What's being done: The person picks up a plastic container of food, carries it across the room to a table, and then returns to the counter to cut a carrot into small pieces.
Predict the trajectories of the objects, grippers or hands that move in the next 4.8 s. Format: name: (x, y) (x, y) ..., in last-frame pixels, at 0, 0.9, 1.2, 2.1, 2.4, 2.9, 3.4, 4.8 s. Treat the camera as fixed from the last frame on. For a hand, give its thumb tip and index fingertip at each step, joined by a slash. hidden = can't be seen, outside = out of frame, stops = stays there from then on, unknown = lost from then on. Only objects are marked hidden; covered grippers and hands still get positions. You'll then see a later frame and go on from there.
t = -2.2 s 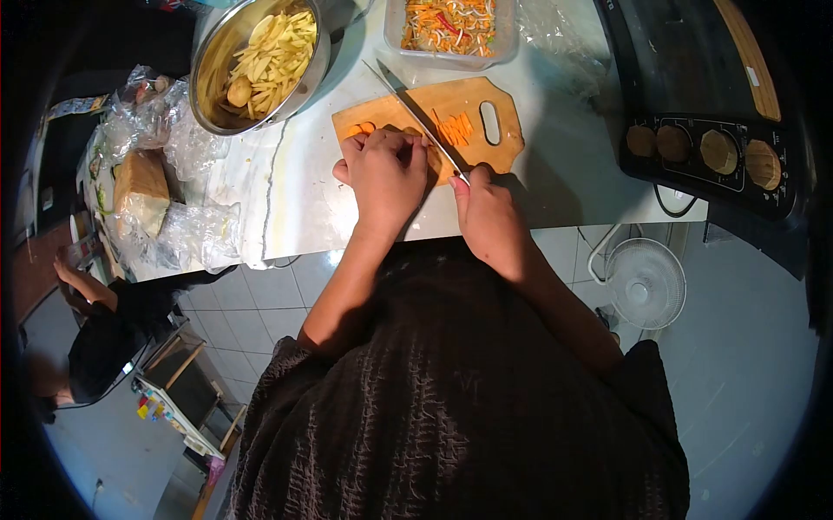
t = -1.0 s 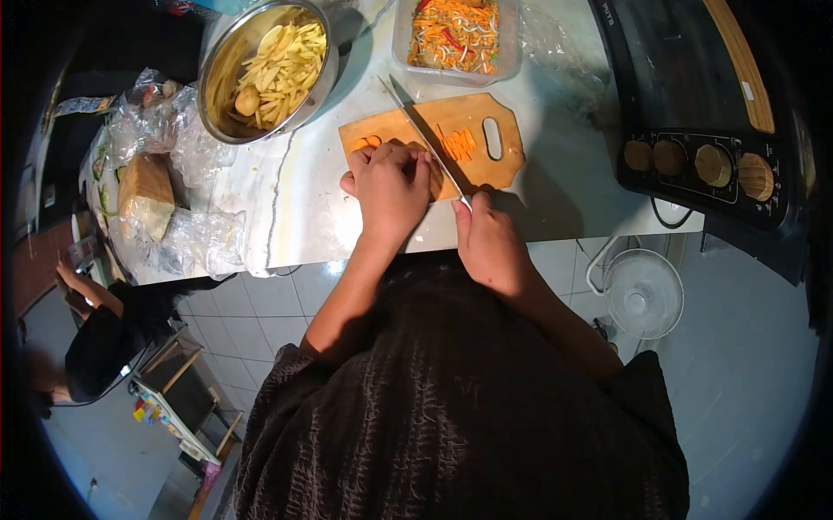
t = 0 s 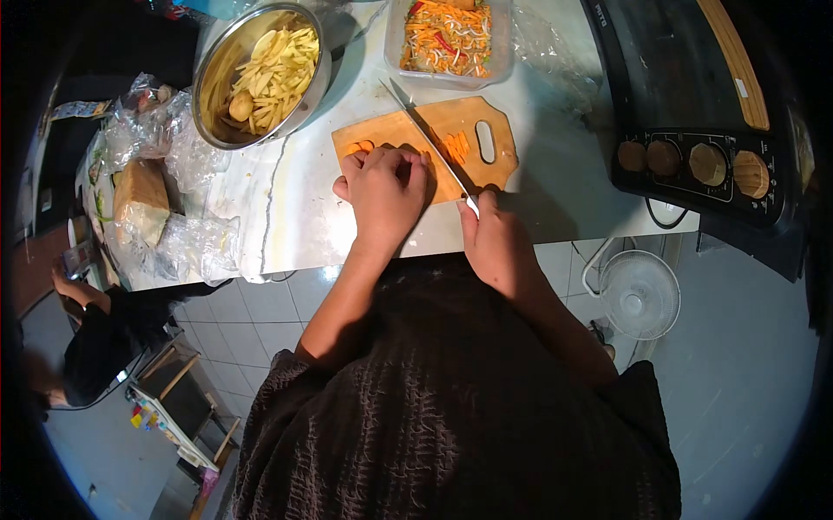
kitchen knife: (435, 149) (425, 149) (420, 149) (435, 159) (452, 164) (444, 160) (430, 164) (431, 156)
left hand: (419, 160)/(412, 162) (418, 159)/(410, 161) (417, 160)/(409, 162) (395, 160)/(391, 149) (401, 165)/(400, 143) (350, 176)/(347, 151) (404, 186)/(395, 175) (415, 159)/(403, 162)
right hand: (464, 201)/(481, 211) (466, 198)/(480, 209) (456, 195)/(474, 205) (471, 204)/(490, 202) (485, 211)/(500, 214) (480, 209)/(490, 213) (470, 216)/(483, 227) (462, 212)/(476, 221)

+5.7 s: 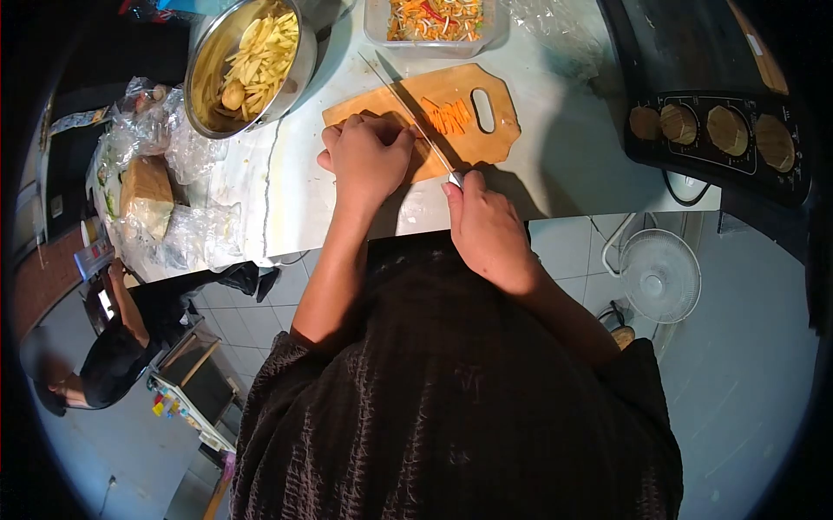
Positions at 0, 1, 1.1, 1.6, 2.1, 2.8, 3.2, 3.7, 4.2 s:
kitchen knife: (416, 126) (414, 119) (413, 115) (427, 124) (421, 124) (415, 121) (406, 112) (428, 122) (416, 121)
right hand: (448, 184)/(469, 192) (442, 176)/(464, 182) (439, 172)/(463, 176) (457, 181)/(479, 187) (450, 181)/(471, 190) (442, 185)/(462, 189) (436, 172)/(460, 174) (455, 182)/(476, 185) (447, 178)/(465, 187)

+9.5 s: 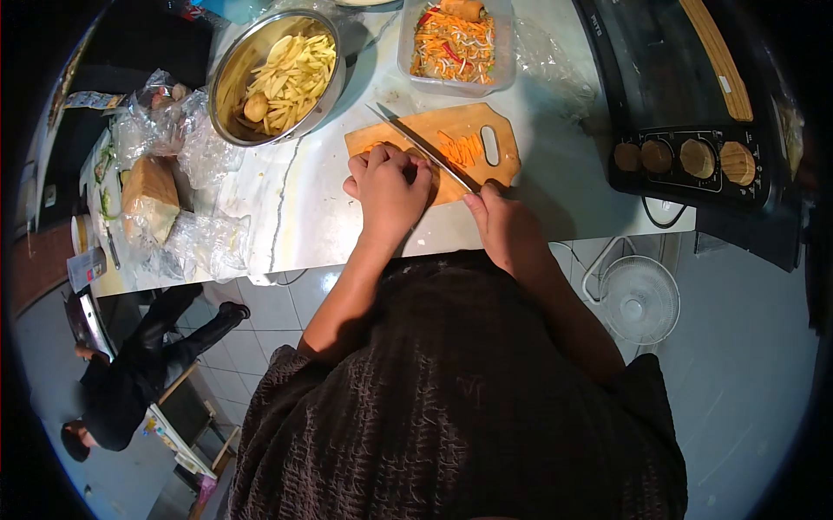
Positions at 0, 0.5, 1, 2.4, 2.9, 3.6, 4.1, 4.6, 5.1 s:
kitchen knife: (429, 155) (443, 157) (440, 158) (445, 162) (443, 167) (468, 159) (513, 168) (538, 165) (541, 165)
round carrot slice: hidden hidden (365, 154) (362, 175) (357, 180) (431, 165) hidden hidden hidden
left hand: (424, 166)/(416, 164) (423, 166)/(415, 163) (368, 153)/(362, 154) (363, 172)/(349, 152) (359, 183)/(345, 178) (425, 162)/(423, 148) (449, 160)/(448, 136) (466, 169)/(496, 138) (458, 159)/(481, 139)
right hand: (467, 197)/(485, 204) (474, 204)/(495, 207) (474, 202)/(492, 204) (479, 204)/(494, 201) (475, 211)/(489, 212) (500, 207)/(508, 213) (540, 213)/(544, 221) (561, 219)/(561, 227) (565, 220)/(563, 227)

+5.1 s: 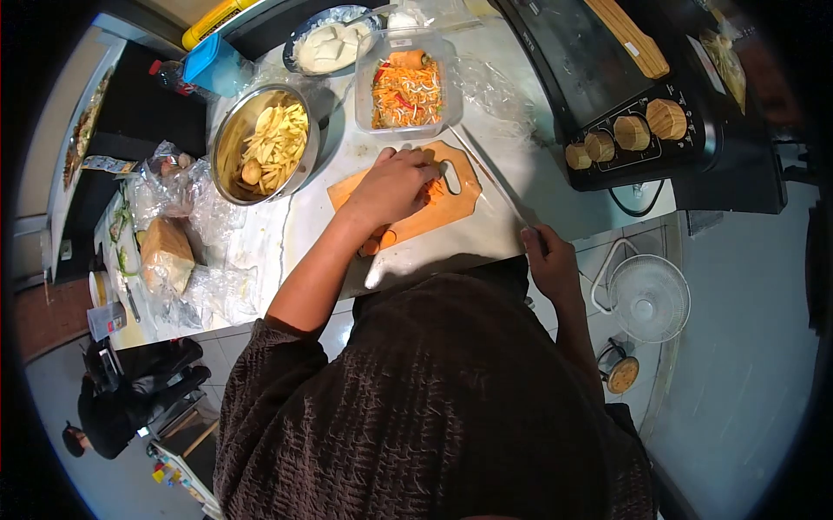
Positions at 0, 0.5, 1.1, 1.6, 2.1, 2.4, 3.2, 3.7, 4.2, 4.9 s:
bunch of carrot strips: (432, 188) (431, 182) (427, 165) (409, 76) stops
small pinch of carrot strips: hidden hidden hidden (412, 190) (413, 193) (415, 189) (420, 180) (393, 85) hidden hidden
left hand: (421, 193)/(437, 172) (423, 187)/(426, 174) (417, 176)/(420, 162) (399, 86)/(401, 70) (409, 193)/(411, 164) (411, 189)/(410, 174) (412, 188)/(407, 176) (392, 89)/(393, 76) (410, 179)/(407, 163) (401, 188)/(397, 183)

